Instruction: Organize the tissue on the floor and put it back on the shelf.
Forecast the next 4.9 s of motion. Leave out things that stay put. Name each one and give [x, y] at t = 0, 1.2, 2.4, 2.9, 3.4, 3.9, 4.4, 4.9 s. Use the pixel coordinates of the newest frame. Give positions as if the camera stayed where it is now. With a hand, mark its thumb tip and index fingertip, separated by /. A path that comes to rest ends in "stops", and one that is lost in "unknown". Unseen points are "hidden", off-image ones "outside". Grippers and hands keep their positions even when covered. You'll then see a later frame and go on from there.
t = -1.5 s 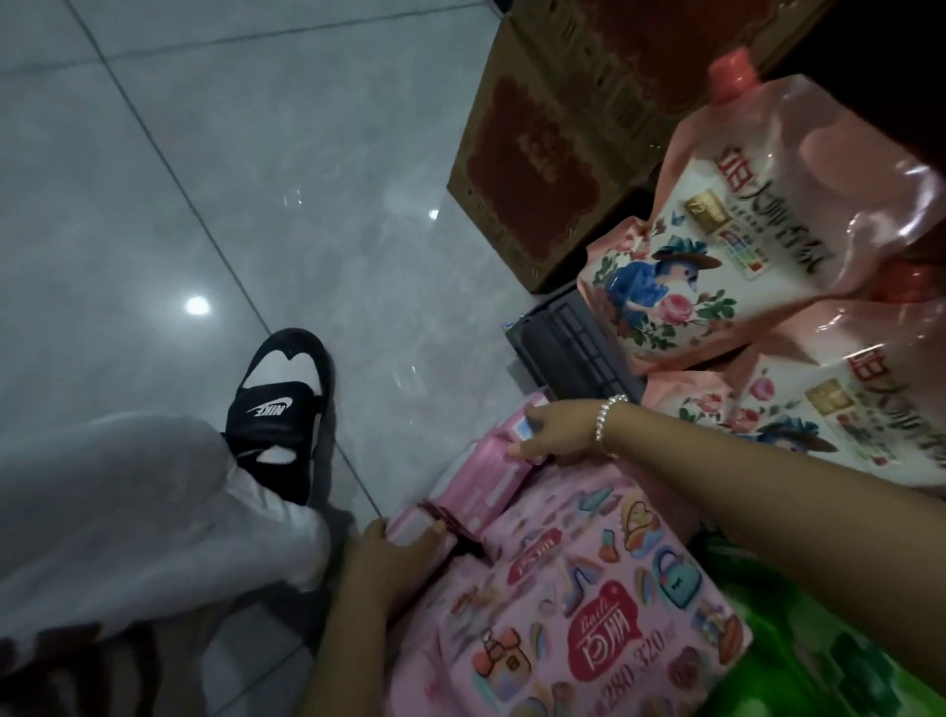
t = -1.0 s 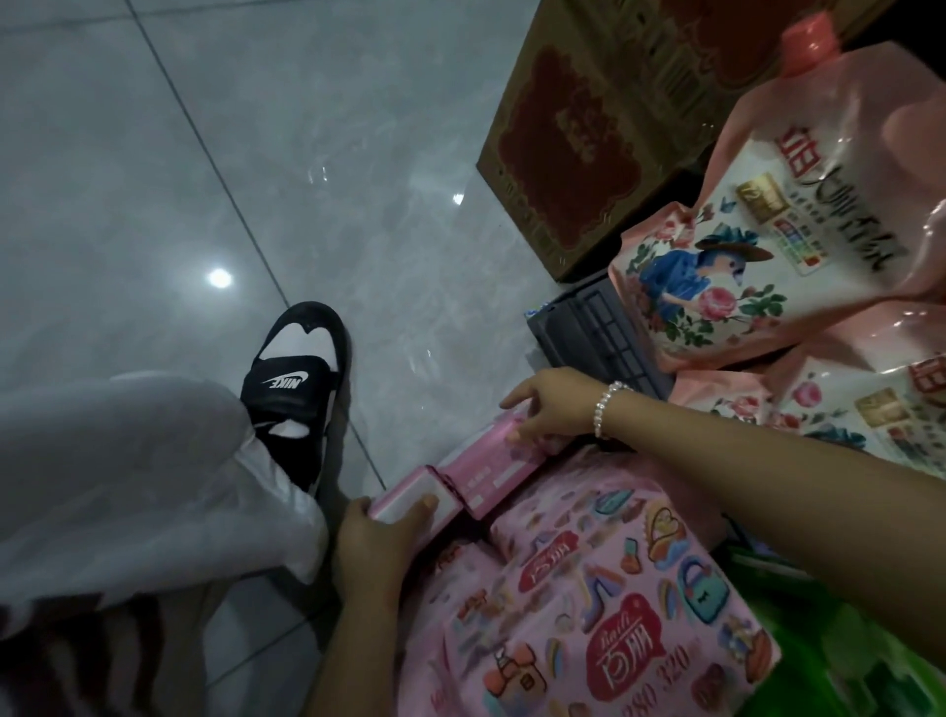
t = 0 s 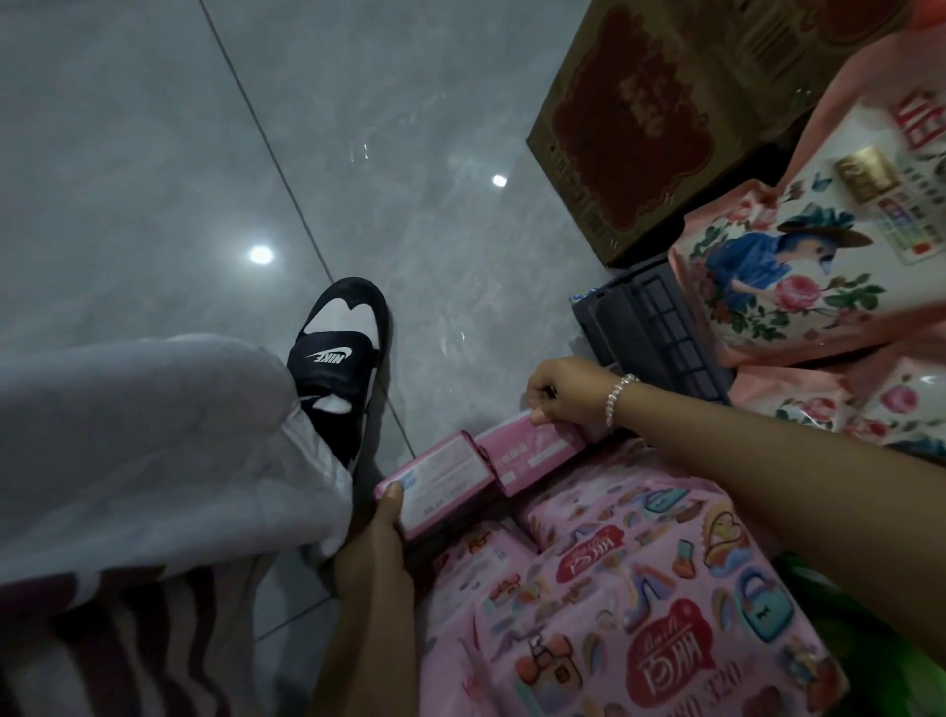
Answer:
small pink tissue pack with cloud label: [529, 451] [547, 360] hidden hidden hidden hidden hidden hidden
small pink tissue pack with cloud label: [436, 485] [436, 425] hidden hidden hidden hidden hidden hidden
left hand: [406, 480]/[414, 496] [484, 436]/[393, 420] unknown
right hand: [529, 418]/[534, 407] [574, 352]/[588, 367] unknown

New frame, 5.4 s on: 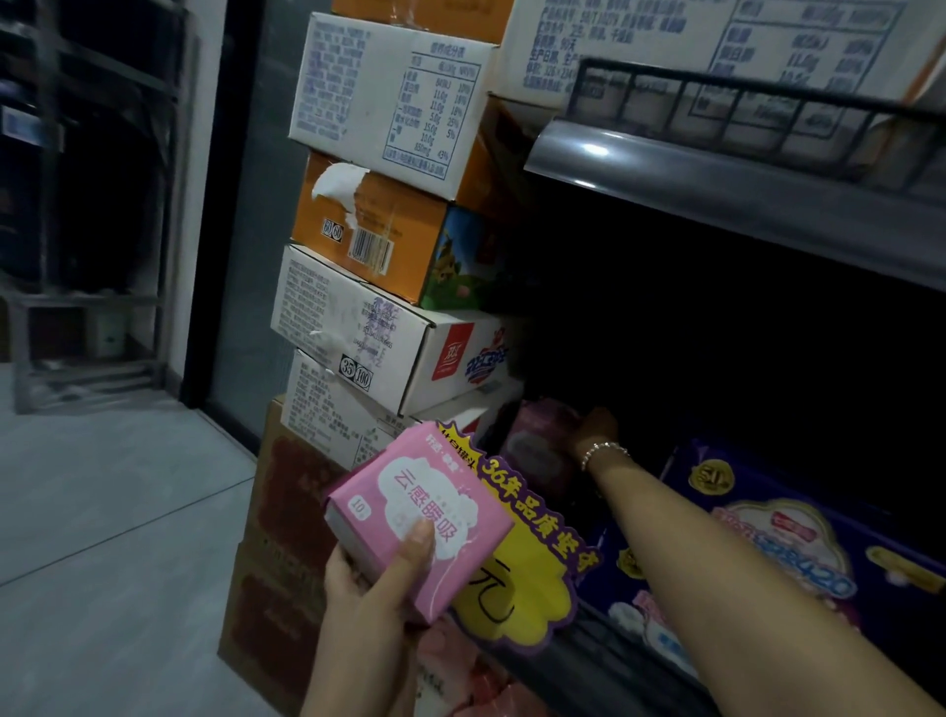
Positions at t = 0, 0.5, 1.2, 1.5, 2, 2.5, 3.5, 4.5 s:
small pink tissue pack with cloud label: [420, 516] [436, 514] [543, 402] [529, 447] [523, 450] [533, 456] hidden hidden
left hand: [432, 536]/[397, 493] [446, 531]/[421, 486] [470, 525]/[436, 469] [517, 573]/[494, 508] [532, 590]/[504, 515] [523, 606]/[497, 521] outside outside
right hand: [550, 427]/[579, 420] [516, 399]/[529, 403] [547, 388]/[565, 352] [534, 443]/[552, 403] [529, 451]/[534, 413] [531, 427]/[545, 410] outside outside

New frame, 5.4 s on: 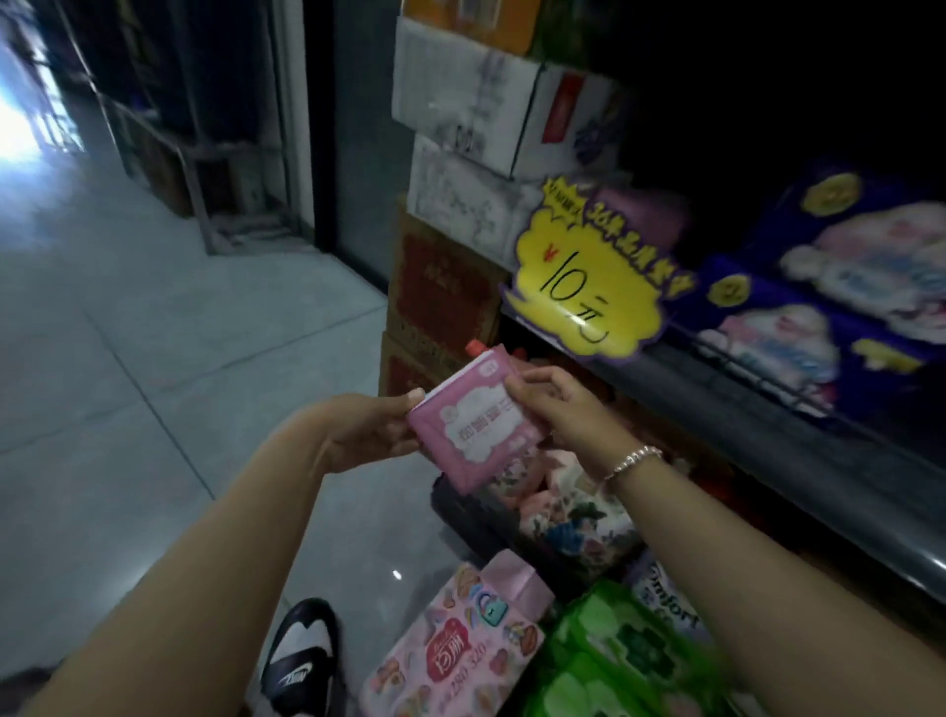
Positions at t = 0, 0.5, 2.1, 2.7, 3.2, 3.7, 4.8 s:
small pink tissue pack with cloud label: [476, 420] [631, 347] [623, 216] [626, 216] [632, 215] stops
left hand: [427, 397]/[431, 412] [604, 336]/[597, 358] unknown
right hand: [500, 381]/[509, 386] [686, 297]/[667, 299] [614, 210]/[619, 184] [623, 215]/[620, 204] [646, 186]/[644, 181] [779, 267]/[778, 242] outside

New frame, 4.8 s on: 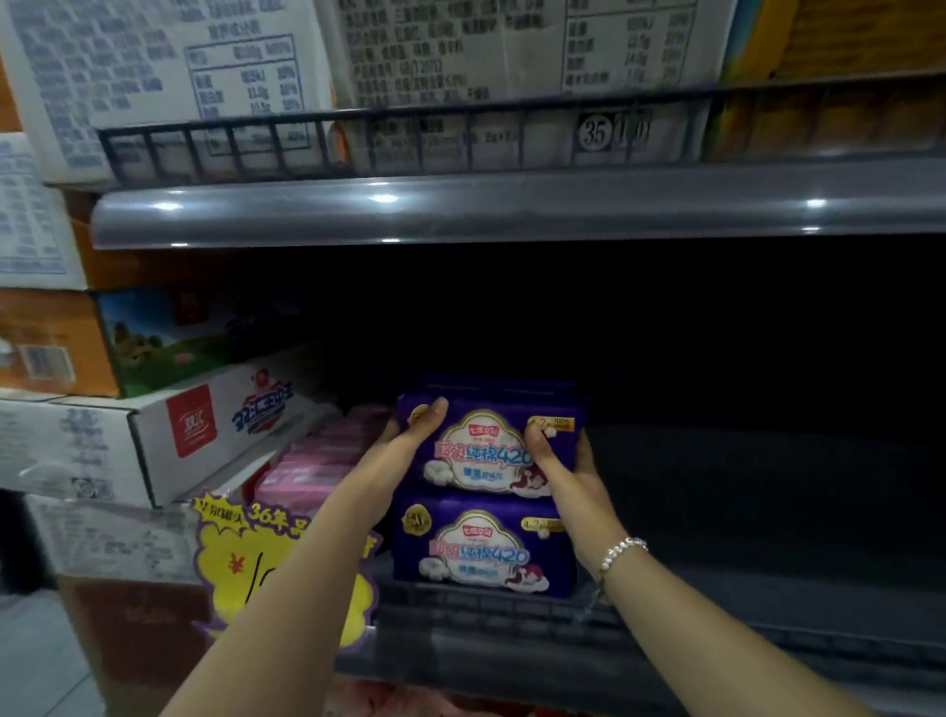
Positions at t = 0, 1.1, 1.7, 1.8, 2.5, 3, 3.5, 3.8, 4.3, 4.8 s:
stack of purple tissue packs: [485, 491] [476, 490] [479, 490] [476, 489] [454, 484] [455, 480] [457, 487] stops
left hand: [445, 390]/[414, 402] [440, 403]/[428, 399] [507, 444]/[433, 356] [539, 458]/[491, 374] [547, 488]/[527, 401] [551, 492]/[525, 401] [567, 609]/[511, 510] outside outside outside
right hand: [529, 438]/[548, 412] [563, 417]/[530, 420] [565, 404]/[529, 419] [563, 407]/[529, 421] [546, 420]/[538, 415] [552, 412]/[536, 417] [587, 556]/[583, 500] outside outside outside

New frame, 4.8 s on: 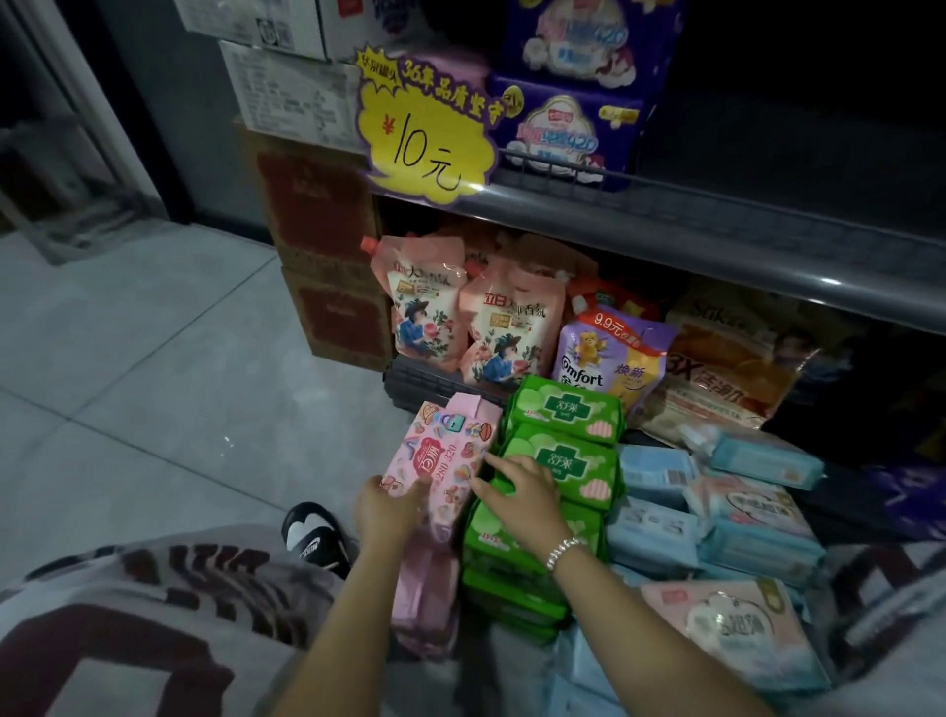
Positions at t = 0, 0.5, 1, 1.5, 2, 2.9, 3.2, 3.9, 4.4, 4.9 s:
large pink cartoon-print tissue pack: [439, 463] [431, 457] [475, 442] [543, 440] [544, 439] outside outside outside outside outside
large pink cartoon-print tissue pack: [426, 587] [426, 587] [426, 587] [426, 562] [412, 544] [708, 178] [837, 75] [777, 123] [726, 115] [731, 98]
left hand: [428, 477]/[398, 486] [415, 468]/[407, 480] [421, 426]/[422, 429] [419, 557]/[402, 574] [368, 510]/[343, 495] [682, 135]/[654, 152] outside/[810, 27] [804, 144]/[839, 62] [743, 148]/[776, 60] [764, 111]/[775, 46]
right hand: [472, 475]/[483, 449] [464, 462]/[483, 450] [517, 432]/[513, 410] [582, 450]/[582, 429] [581, 446]/[580, 430] outside outside outside outside outside

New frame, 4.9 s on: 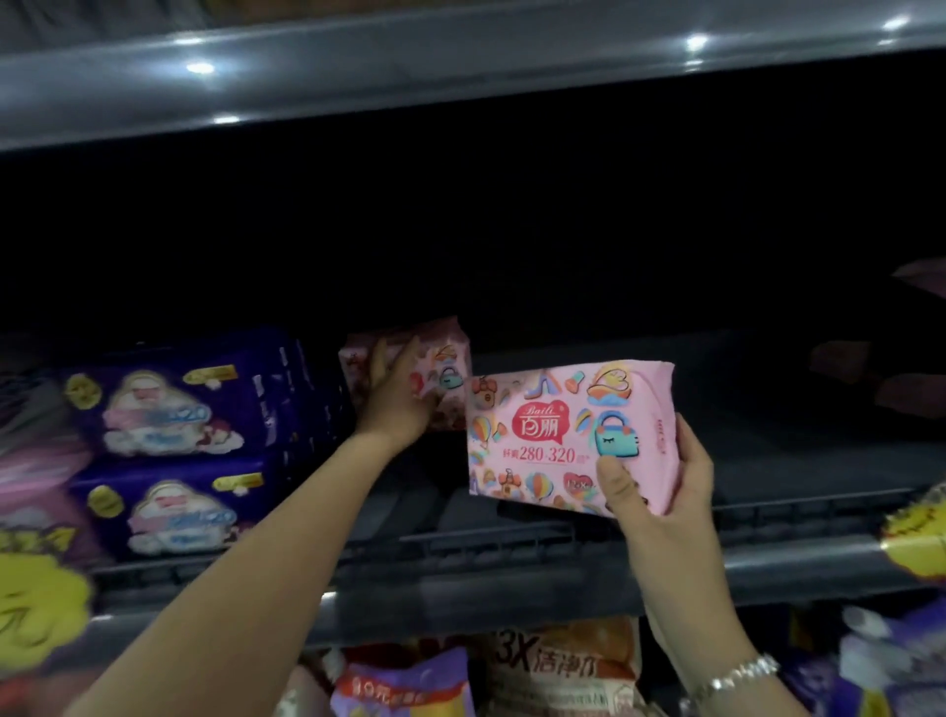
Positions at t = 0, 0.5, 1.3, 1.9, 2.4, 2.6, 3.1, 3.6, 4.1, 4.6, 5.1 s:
large pink cartoon-print tissue pack: [571, 439] [447, 526] outside outside outside outside [637, 566] [688, 486] [675, 502] [642, 459] [581, 457]
large pink cartoon-print tissue pack: outside outside outside outside outside outside [362, 512] [435, 450] [439, 429] [418, 421] [391, 414]
left hand: [433, 392]/[416, 336] [334, 530]/[341, 479] outside outside outside outside [256, 463]/[254, 489] [408, 349]/[408, 367] [402, 425]/[411, 373] [471, 409]/[447, 354] [418, 375]/[419, 356]
right hand: [606, 472]/[663, 403] [498, 610]/[552, 490] outside outside outside outside/[417, 702] [701, 643]/[692, 509] [779, 542]/[750, 457] [729, 516]/[739, 470] [679, 470]/[709, 428] [612, 466]/[646, 415]

